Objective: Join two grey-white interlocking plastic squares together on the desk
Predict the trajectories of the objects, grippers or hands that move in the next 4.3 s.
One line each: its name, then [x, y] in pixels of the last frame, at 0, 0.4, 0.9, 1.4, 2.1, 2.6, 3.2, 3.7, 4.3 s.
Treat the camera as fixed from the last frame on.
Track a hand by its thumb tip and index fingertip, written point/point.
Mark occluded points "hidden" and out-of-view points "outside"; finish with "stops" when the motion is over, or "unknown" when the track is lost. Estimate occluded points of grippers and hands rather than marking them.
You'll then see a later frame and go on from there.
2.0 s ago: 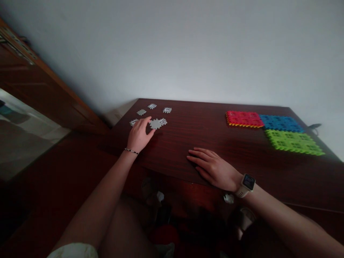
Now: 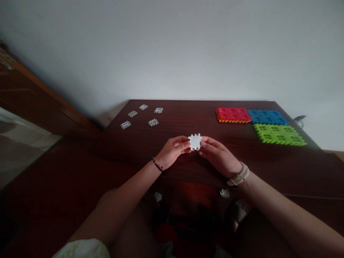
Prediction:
plain grey-white interlocking square: [195, 142] [195, 142] [195, 142] [195, 143] [196, 143] [196, 142] [195, 143] [195, 143] [203, 137]
grey-white interlocking square with window pattern: [153, 123] [153, 123] [153, 123] [153, 123] [153, 123] [154, 123] [155, 125] [161, 130] [183, 133]
left hand: [191, 144]/[190, 143] [191, 145]/[190, 144] [191, 145]/[190, 144] [191, 144]/[192, 143] [150, 117]/[152, 115] [156, 129]/[155, 121] [157, 129]/[157, 125] [163, 132]/[164, 128] [179, 139]/[187, 123]
right hand: [201, 143]/[197, 141] [200, 143]/[197, 141] [201, 144]/[197, 141] [200, 144]/[197, 142] [200, 144]/[198, 143] [200, 144]/[198, 143] [200, 144]/[198, 143] [200, 144]/[198, 143] [206, 138]/[206, 137]

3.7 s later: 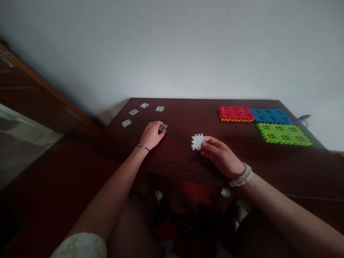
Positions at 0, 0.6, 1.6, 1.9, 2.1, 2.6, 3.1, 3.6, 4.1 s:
plain grey-white interlocking square: [197, 142] [205, 137] [206, 138] [206, 137] [206, 138] [206, 139] [203, 141] stops
grey-white interlocking square with window pattern: [162, 128] [184, 131] [193, 140] [193, 140] [193, 140] [193, 142] [191, 144] stops
left hand: [164, 130]/[165, 127] [180, 138]/[189, 122] [190, 147]/[197, 131] [190, 147]/[197, 130] [190, 147]/[197, 131] [194, 149]/[196, 129] [195, 150]/[198, 133] stops
right hand: [202, 143]/[200, 142] [208, 137]/[208, 136] [207, 139]/[208, 136] [207, 139]/[208, 136] [206, 139]/[207, 136] [205, 140]/[205, 137] [201, 142]/[202, 139] stops

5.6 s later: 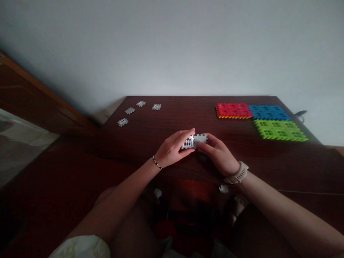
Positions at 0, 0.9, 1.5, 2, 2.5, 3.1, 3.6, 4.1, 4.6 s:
plain grey-white interlocking square: [200, 140] [199, 143] [197, 140] [194, 140] [189, 143] stops
grey-white interlocking square with window pattern: [188, 142] [185, 141] [184, 138] [183, 137] [180, 142] stops
left hand: [194, 150]/[197, 131] [190, 143]/[192, 130] [190, 142]/[191, 128] [188, 140]/[190, 129] [179, 138]/[183, 132] [191, 162]/[190, 152] [193, 164]/[190, 153] stops
right hand: [197, 144]/[197, 142] [195, 147]/[196, 144] [195, 146]/[195, 140] [196, 147]/[194, 134] [195, 149]/[190, 138] stops

